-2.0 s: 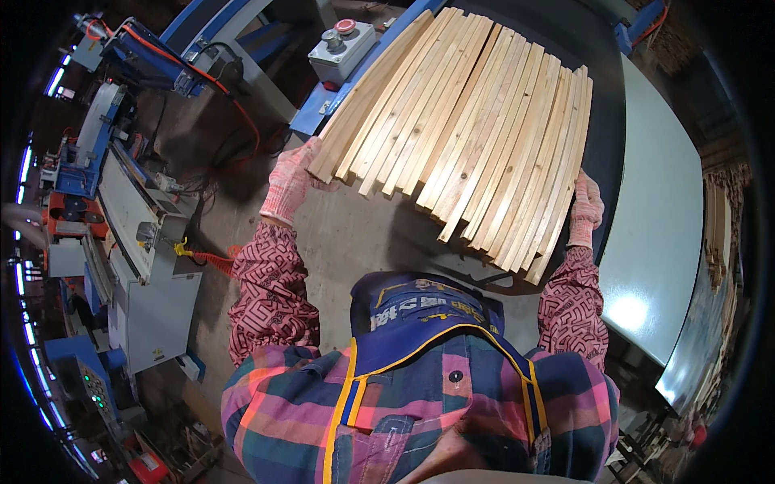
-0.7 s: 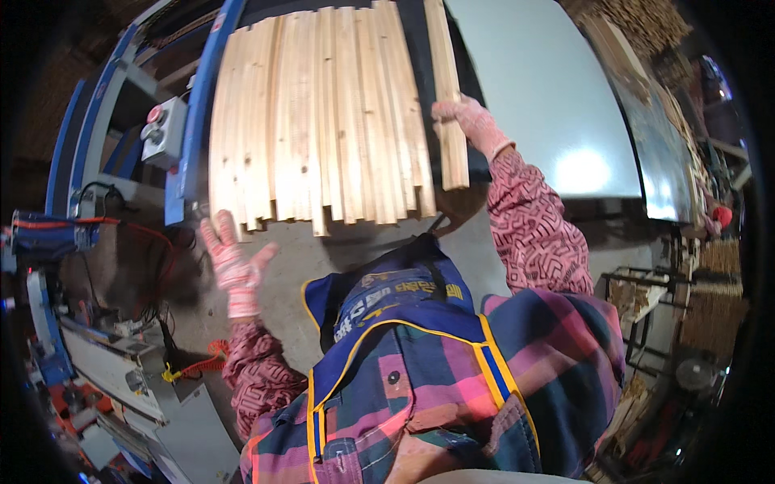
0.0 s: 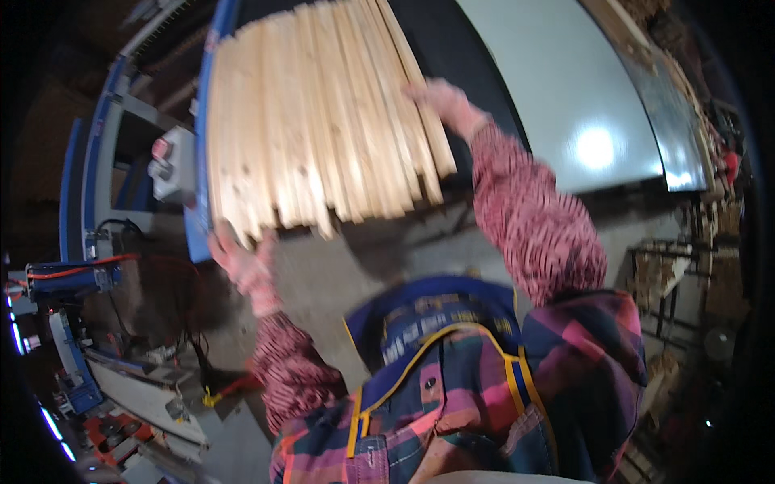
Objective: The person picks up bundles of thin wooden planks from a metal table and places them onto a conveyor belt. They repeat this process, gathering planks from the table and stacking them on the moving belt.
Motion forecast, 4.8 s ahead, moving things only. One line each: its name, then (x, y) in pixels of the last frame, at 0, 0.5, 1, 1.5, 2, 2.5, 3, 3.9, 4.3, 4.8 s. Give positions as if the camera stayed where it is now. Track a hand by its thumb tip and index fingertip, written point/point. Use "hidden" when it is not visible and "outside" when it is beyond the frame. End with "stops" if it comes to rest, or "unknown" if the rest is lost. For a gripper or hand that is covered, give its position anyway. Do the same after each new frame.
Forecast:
single pale wooden plank: (418, 91) (636, 224) (653, 238) (668, 230) (676, 230) (671, 232) (688, 232) (688, 191) (709, 122) (719, 150)
left hand: (270, 231)/(222, 221) (549, 271)/(544, 253) (625, 270)/(617, 272) (645, 254)/(638, 261) (663, 238)/(657, 245) (659, 232)/(656, 239) (672, 232)/(668, 241) (677, 204)/(675, 205) (675, 167)/(672, 170) (684, 169)/(677, 166)
right hand: (406, 89)/(410, 90) (641, 221)/(610, 200) (623, 271)/(615, 263) (647, 268)/(639, 261) (664, 252)/(661, 249) (664, 243)/(661, 243) (676, 266)/(671, 250) (672, 220)/(666, 219) (708, 155)/(706, 156) (707, 144)/(709, 145)

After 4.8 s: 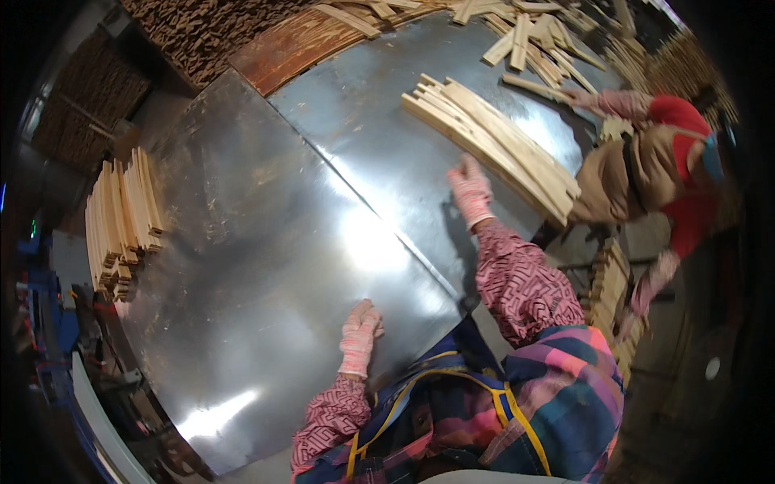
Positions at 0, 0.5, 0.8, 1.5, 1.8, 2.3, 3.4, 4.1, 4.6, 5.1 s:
single pale wooden plank: (496, 143) (489, 139) (468, 178) (347, 306) (343, 311) (344, 304) (382, 362) (417, 298) hidden hidden
bundle of thin wooden planks: (490, 148) (484, 141) (472, 172) (361, 316) (357, 313) (369, 302) (421, 353) (421, 353) (388, 294) (232, 381)
single knotty wooden plank: (539, 90) (539, 90) (539, 90) (539, 90) (539, 90) (525, 156) hidden hidden hidden hidden
left hand: (376, 312)/(371, 302) (499, 228)/(467, 213) (486, 234)/(440, 223) (403, 377)/(347, 368) (398, 377)/(345, 380) (395, 374)/(347, 376) (409, 391)/(399, 364) (432, 347)/(413, 334) (418, 352)/(381, 354) (281, 411)/(266, 413)
right hand: (450, 170)/(466, 158) (518, 138)/(523, 147) (491, 186)/(493, 186) (415, 316)/(412, 288) (521, 199)/(534, 178) (519, 208)/(529, 195) (457, 329)/(453, 301) (420, 305)/(401, 300) (416, 288)/(427, 274) (270, 375)/(280, 355)

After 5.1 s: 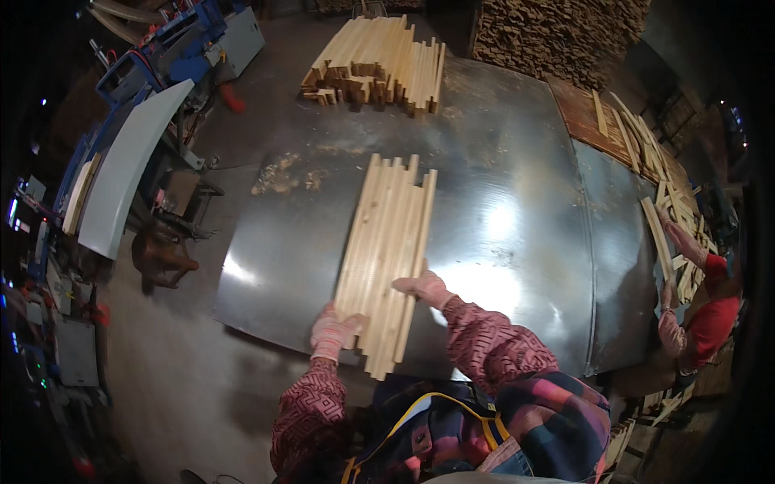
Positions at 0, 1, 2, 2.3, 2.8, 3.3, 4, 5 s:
bundle of thin wooden planks: (385, 257) (325, 213) (286, 277) (171, 259) (113, 231) (92, 229) (74, 230) (72, 228)
left hand: (363, 317)/(337, 306) (312, 262)/(290, 241) (288, 304)/(281, 284) (173, 297)/(165, 274) (105, 243)/(103, 241) (81, 260)/(81, 245) (60, 274)/(61, 267) (104, 337)/(109, 338)
right hand: (398, 283)/(411, 276) (410, 88)/(428, 86) (316, 286)/(321, 278) (198, 267)/(205, 259) (104, 225)/(110, 221) (91, 212)/(96, 214) (70, 218)/(78, 213) (104, 357)/(112, 353)

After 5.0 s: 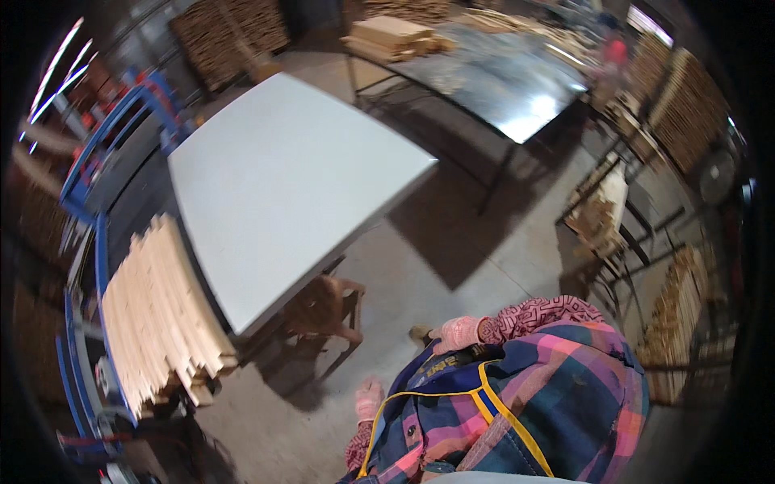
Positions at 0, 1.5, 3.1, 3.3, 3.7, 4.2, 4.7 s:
small bundle of wooden planks: hidden hidden hidden outside outside outside (524, 107)
small bundle of wooden planks: hidden hidden hidden outside outside outside (563, 75)
left hand: (377, 380)/(377, 380) (610, 148)/(601, 148) (594, 91)/(580, 93) (586, 79)/(570, 81) (569, 32)/(550, 36) unknown
right hand: (435, 349)/(429, 339) (563, 270)/(564, 277) (583, 138)/(576, 141) (591, 115)/(586, 114) (601, 74)/(606, 57) (585, 113)/(610, 83) (599, 67)/(617, 87)

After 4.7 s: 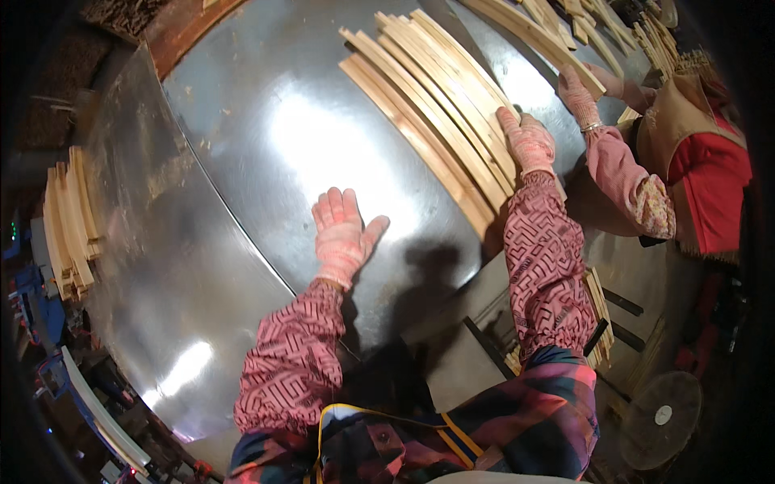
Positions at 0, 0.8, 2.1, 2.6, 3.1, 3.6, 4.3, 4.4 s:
small bundle of wooden planks: (426, 131) (377, 206) (185, 437) (176, 452) (175, 455) outside outside outside
small bundle of wooden planks: (470, 103) (418, 200) (187, 437) (176, 436) (176, 436) hidden hidden hidden
left hand: (378, 225)/(342, 197) (377, 192)/(345, 178) (228, 460)/(216, 445) (219, 465)/(190, 453) outside/(181, 464) outside outside outside
right hand: (504, 114)/(523, 121) (414, 176)/(441, 184) (246, 449)/(231, 432) (229, 431)/(230, 414) (188, 464)/(189, 448) outside outside outside

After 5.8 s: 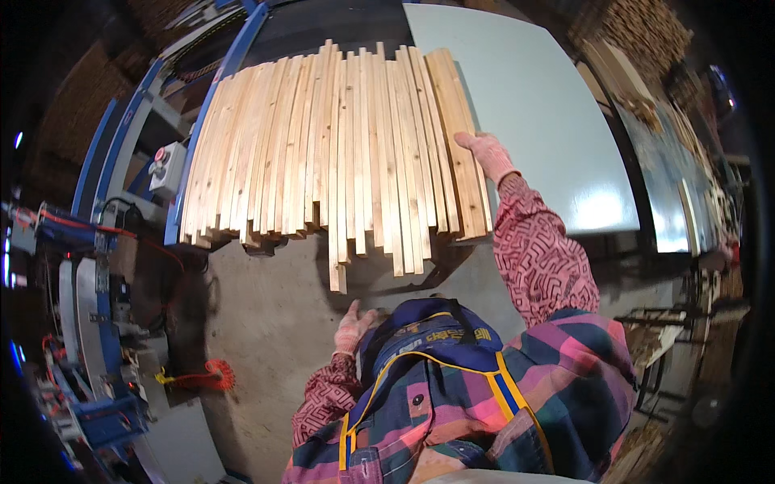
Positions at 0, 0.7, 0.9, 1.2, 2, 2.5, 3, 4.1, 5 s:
small bundle of wooden planks: (460, 139) (482, 145) (510, 148) (524, 147) stops
left hand: (373, 314)/(354, 304) (268, 320)/(255, 315) (219, 299)/(204, 293) (188, 198)/(165, 191) (203, 178)/(177, 163) (454, 364)/(453, 329) (408, 380)/(412, 370) (432, 424)/(430, 414) (489, 457)/(488, 450)
right hand: (454, 134)/(475, 138) (491, 135)/(490, 138) (513, 156)/(526, 154) (552, 162)/(543, 172) (376, 315)/(379, 306) (454, 368)/(456, 363) (469, 398)/(470, 394) outside outside

